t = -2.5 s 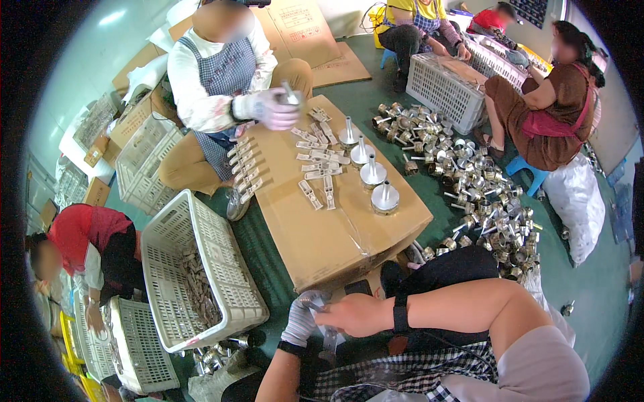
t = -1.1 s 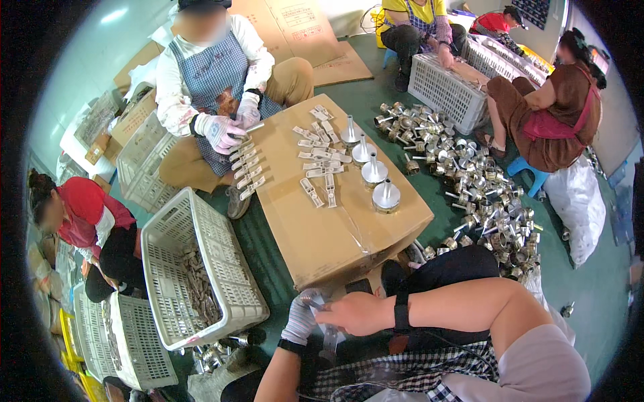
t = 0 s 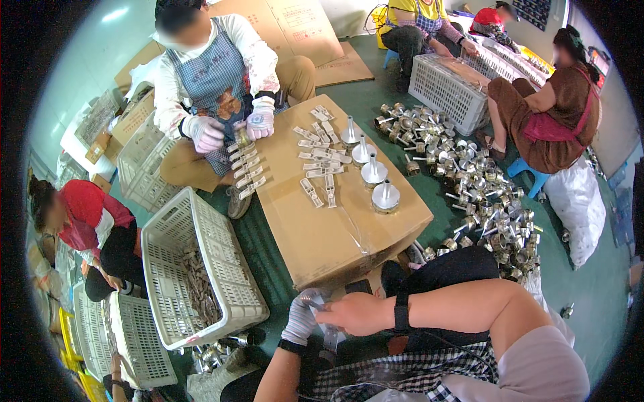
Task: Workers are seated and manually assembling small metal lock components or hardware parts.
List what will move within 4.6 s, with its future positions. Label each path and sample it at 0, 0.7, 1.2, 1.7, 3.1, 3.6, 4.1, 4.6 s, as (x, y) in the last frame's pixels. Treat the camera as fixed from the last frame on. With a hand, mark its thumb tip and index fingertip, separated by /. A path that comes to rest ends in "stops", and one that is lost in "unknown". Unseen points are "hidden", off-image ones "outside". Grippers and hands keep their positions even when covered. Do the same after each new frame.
serrated metal tape cutter: (323, 320) (322, 316) (322, 317) (323, 318) (325, 328) (346, 354) (351, 353) (355, 354)
left hand: (310, 300)/(315, 297) (322, 308)/(322, 298) (324, 310)/(323, 299) (325, 308)/(324, 300) (310, 295)/(322, 292) stops
right hand: (342, 328)/(324, 321) (337, 334)/(316, 317) (337, 336)/(315, 319) (338, 336)/(319, 322) (339, 342)/(317, 331) (358, 357)/(347, 362) (364, 353)/(353, 359) (365, 351)/(356, 358)

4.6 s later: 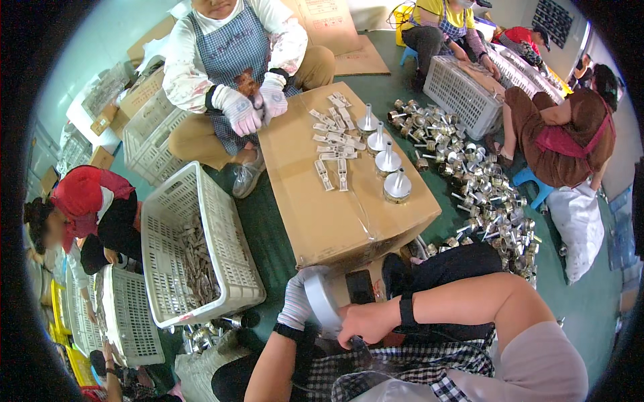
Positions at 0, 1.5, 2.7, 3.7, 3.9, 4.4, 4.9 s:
roll of clear tape: (323, 301) (326, 303) (338, 310) (354, 300) (352, 303) stops
serrated metal tape cutter: (353, 343) (361, 342) (370, 321) (327, 264) (326, 266) (322, 263) (315, 261)
left hand: (312, 277)/(324, 274) (315, 280)/(324, 277) (323, 284)/(331, 281) (350, 290)/(350, 275) (345, 290)/(347, 277) (334, 281)/(334, 272) (347, 293)/(345, 280)
right hand: (364, 341)/(353, 348) (367, 344)/(361, 350) (380, 331)/(365, 326) (321, 269)/(332, 269) (321, 274)/(334, 274) (318, 273)/(331, 270) (311, 276)/(319, 273)

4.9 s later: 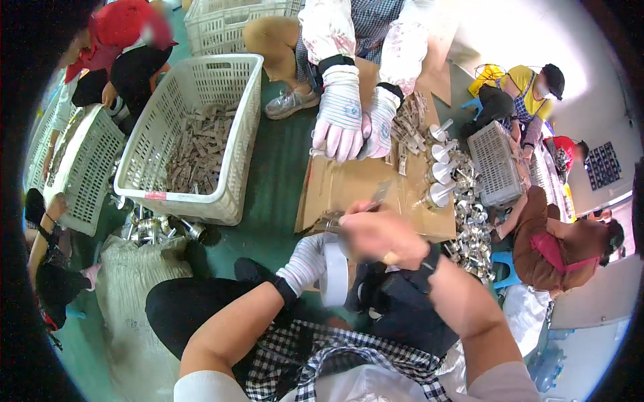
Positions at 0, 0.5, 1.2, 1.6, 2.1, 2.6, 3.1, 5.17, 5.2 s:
roll of clear tape: (335, 272) (337, 283) (333, 203) (339, 179) (349, 161) (348, 165) (345, 165) (341, 156) (341, 156)
serrated metal tape cutter: (360, 209) (395, 217) (425, 202) (352, 239) (299, 256) (309, 261) (288, 249) (375, 170) (375, 169)
left hand: (339, 260)/(344, 246) (344, 256)/(352, 255) (339, 172)/(349, 176) (345, 150)/(352, 154) (356, 141)/(352, 127) (353, 140)/(353, 131) (350, 141)/(348, 131) (345, 139)/(355, 143) (344, 138)/(355, 142)
right hand: (348, 221)/(356, 223) (391, 228)/(396, 223) (398, 230)/(416, 197) (350, 315)/(344, 274) (300, 301)/(286, 264) (311, 316)/(299, 296) (295, 282)/(283, 249) (357, 183)/(377, 167) (356, 183)/(377, 166)

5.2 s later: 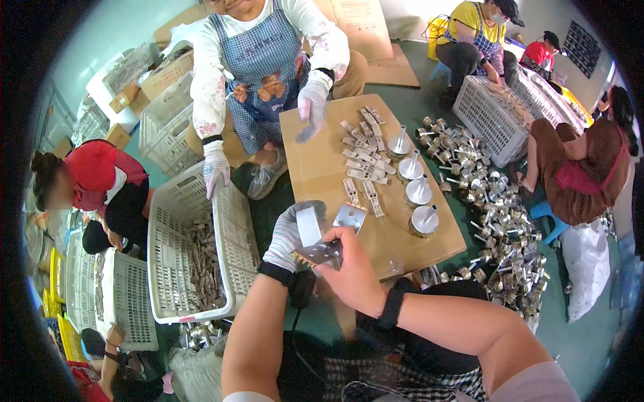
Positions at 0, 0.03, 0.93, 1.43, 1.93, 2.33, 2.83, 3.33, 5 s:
roll of clear tape: (310, 230) (310, 230) (304, 232) (318, 297) (333, 313) (336, 318) (341, 314) (336, 314) (330, 312)
serrated metal tape cutter: (331, 244) (331, 244) (328, 240) (343, 323) (357, 331) (357, 336) (369, 324) (335, 321) (333, 329)
left hand: (305, 213)/(317, 211) (304, 212)/(316, 210) (305, 207)/(320, 206) (320, 270)/(329, 265) (328, 284)/(339, 283) (331, 292)/(339, 288) (333, 285)/(342, 284) (328, 295)/(341, 293) (326, 297)/(335, 293)
right hand: (319, 266)/(331, 241) (319, 265)/(331, 241) (309, 270)/(330, 244) (325, 350)/(342, 331) (341, 358)/(358, 342) (341, 360)/(357, 346) (349, 346)/(367, 334) (351, 337)/(341, 321) (345, 341)/(340, 335)

